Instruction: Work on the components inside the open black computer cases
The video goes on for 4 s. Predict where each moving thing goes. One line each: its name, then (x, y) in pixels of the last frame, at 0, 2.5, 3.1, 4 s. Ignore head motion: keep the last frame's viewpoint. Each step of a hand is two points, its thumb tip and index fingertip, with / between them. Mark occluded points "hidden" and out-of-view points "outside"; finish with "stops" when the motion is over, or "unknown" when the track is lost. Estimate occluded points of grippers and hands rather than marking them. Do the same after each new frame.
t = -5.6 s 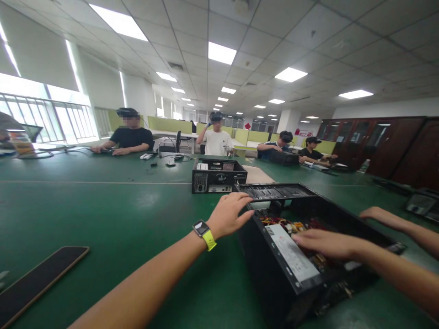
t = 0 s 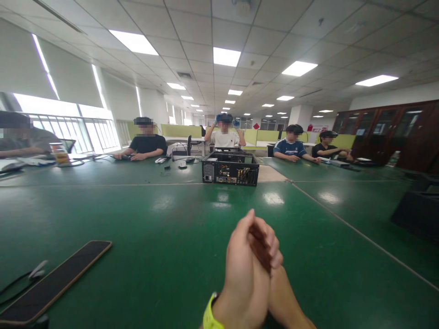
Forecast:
black computer case with blue-logo fan: (418, 218) (316, 253) (183, 248) (237, 287)
left hand: (254, 211)/(262, 236) (236, 215)/(239, 220) (188, 323)/(198, 259) (236, 256)/(231, 250)
right hand: (253, 267)/(250, 275) (258, 213)/(271, 228) (225, 219)/(237, 227) (257, 277)/(253, 256)

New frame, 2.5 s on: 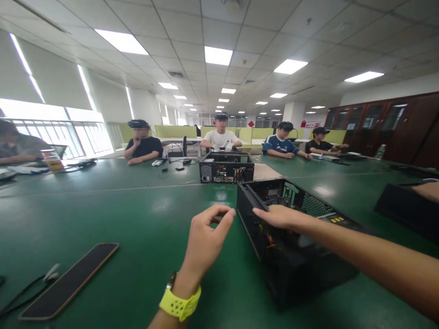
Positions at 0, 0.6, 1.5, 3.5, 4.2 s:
black computer case with blue-logo fan: (298, 238) (190, 241) (237, 271) (220, 225) (221, 171)
left hand: (233, 211)/(236, 215) (199, 295)/(204, 248) (235, 246)/(230, 241) (205, 222)/(217, 210) (204, 255)/(192, 271)
right hand: (253, 208)/(265, 221) (224, 216)/(235, 222) (254, 262)/(250, 246) (249, 222)/(247, 207) (242, 240)/(247, 255)

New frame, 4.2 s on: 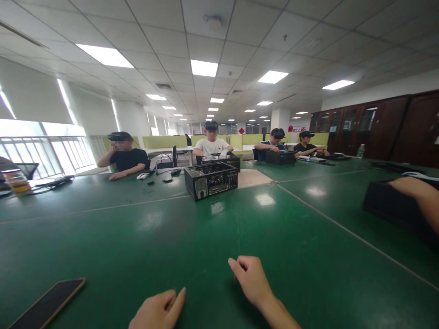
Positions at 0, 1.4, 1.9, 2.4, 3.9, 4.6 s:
black computer case with yellow-labelled power supply and red card: (401, 210) (401, 210) (342, 249) hidden (229, 265) (229, 265)
left hand: (186, 285)/(170, 310) (186, 299)/(170, 328) (181, 301)/outside (161, 292)/(147, 322) (223, 244)/(224, 251) (229, 237)/(220, 234)

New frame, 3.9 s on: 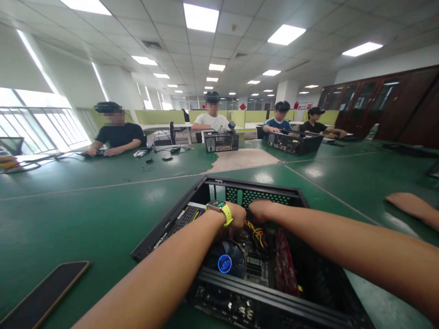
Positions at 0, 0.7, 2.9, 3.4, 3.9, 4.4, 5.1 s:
black computer case with yellow-labelled power supply and red card: (247, 256) (247, 256) hidden (231, 148) stops
left hand: (238, 232)/(239, 239) (247, 226)/(235, 221) unknown

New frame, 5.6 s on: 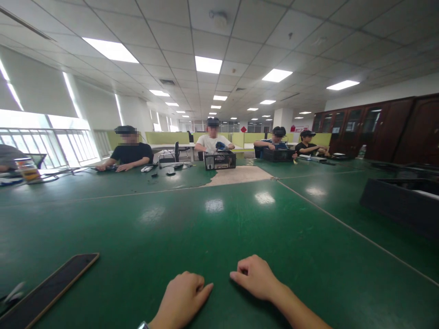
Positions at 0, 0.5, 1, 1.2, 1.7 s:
compact black computer case with white-labelled power supply: (403, 207) (403, 207) (403, 207) (403, 207) (283, 214)
right hand: (233, 274)/(241, 283) (233, 276)/(240, 283) (234, 276)/(237, 279) (253, 282)/(256, 252) (286, 209)/(288, 214)

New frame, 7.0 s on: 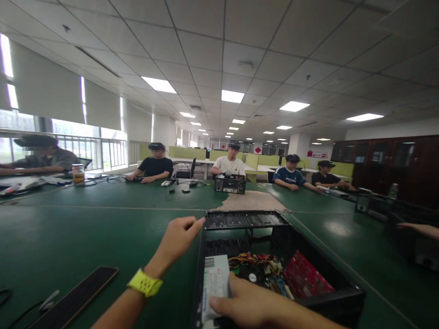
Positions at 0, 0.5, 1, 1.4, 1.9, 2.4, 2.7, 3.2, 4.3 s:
large black computer case with silver power supply and drive cage: (274, 274) (263, 273) (263, 273) (263, 273) (263, 273) (263, 273) (263, 273) (263, 273) (251, 239)
right hand: (214, 295)/(215, 284) (255, 271)/(253, 274) (253, 256)/(251, 253) (260, 267)/(252, 261) (253, 266)/(254, 265) (257, 263)/(257, 264) (259, 268)/(259, 268) (261, 274)/(256, 270) (252, 258)/(247, 246)

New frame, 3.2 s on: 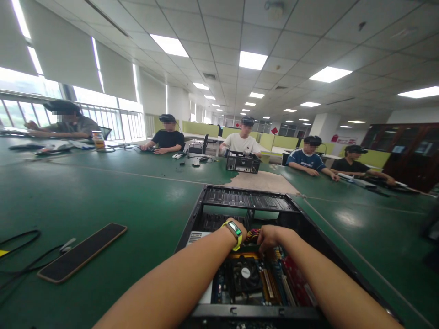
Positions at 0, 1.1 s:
large black computer case with silver power supply and drive cage: (268, 259) (255, 221)
right hand: (263, 257)/(257, 251) (255, 241)/(251, 227)

